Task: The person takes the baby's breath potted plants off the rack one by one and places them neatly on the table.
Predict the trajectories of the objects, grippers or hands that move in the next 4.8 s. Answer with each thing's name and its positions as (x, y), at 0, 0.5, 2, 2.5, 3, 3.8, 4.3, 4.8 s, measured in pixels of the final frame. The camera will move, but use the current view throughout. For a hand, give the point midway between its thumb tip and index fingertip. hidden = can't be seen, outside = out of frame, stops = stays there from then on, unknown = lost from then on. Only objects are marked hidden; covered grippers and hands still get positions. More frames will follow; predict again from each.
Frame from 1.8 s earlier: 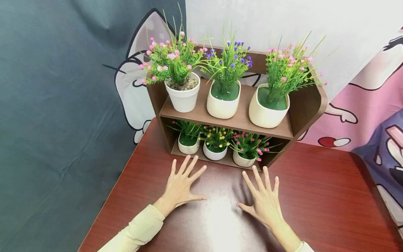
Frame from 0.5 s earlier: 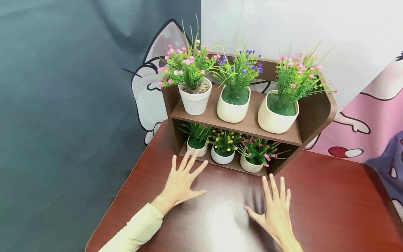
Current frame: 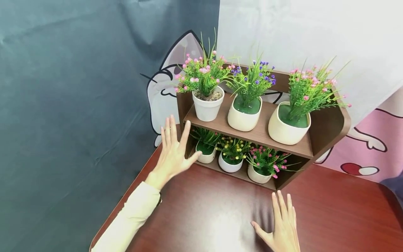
pink flowers in round white tapered pot: (207, 92) (207, 92) (207, 92) (207, 92) (207, 90) (206, 93) (208, 106) (206, 175)
left hand: (195, 139) (184, 109) (186, 84) (185, 84) (186, 84) (188, 88) (187, 83) (187, 84)

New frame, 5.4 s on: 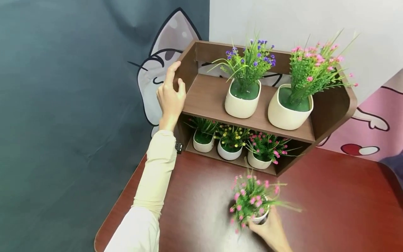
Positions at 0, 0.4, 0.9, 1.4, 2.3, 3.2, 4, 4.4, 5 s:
pink flowers in round white tapered pot: (253, 203) (293, 198) (317, 175) (312, 161) (315, 160) stops
purple flowers in cream pot: (244, 81) (244, 81) (244, 81) (244, 81) (244, 81) (246, 82) (245, 89) (246, 91) (244, 101)
right hand: (252, 212) (288, 206) (315, 183) (307, 166) (260, 143) (243, 92) (244, 105) (244, 108) (244, 118)

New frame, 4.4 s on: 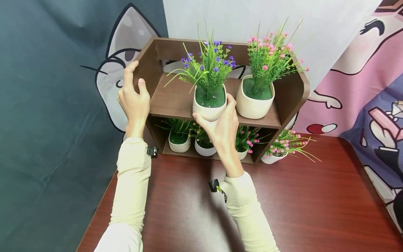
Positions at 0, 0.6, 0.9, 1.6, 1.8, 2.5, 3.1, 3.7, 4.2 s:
purple flowers in cream pot: (210, 87) (210, 97) (210, 107) (230, 159) (237, 167) (258, 182) (269, 187) (293, 186) (307, 185)
right hand: (210, 104) (211, 114) (212, 123) (230, 174) (236, 181) (259, 195) (270, 201) (294, 201) (307, 199)

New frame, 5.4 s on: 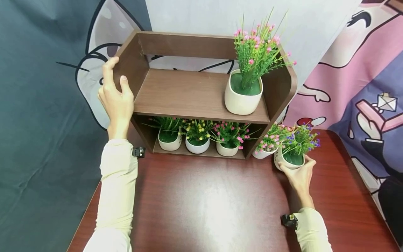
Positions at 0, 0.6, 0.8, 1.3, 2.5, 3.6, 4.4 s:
right hand: (294, 161) (292, 156) (292, 155) (291, 156) (303, 157) (251, 104) (244, 90)

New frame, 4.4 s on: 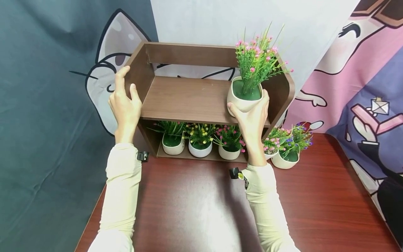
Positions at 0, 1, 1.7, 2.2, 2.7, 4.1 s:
tall pink flowers in large cream pot: (249, 83) (254, 94) (260, 107) (263, 125) (255, 145) (269, 178)
right hand: (246, 95) (249, 107) (254, 124) (253, 144) (246, 166) (270, 194)

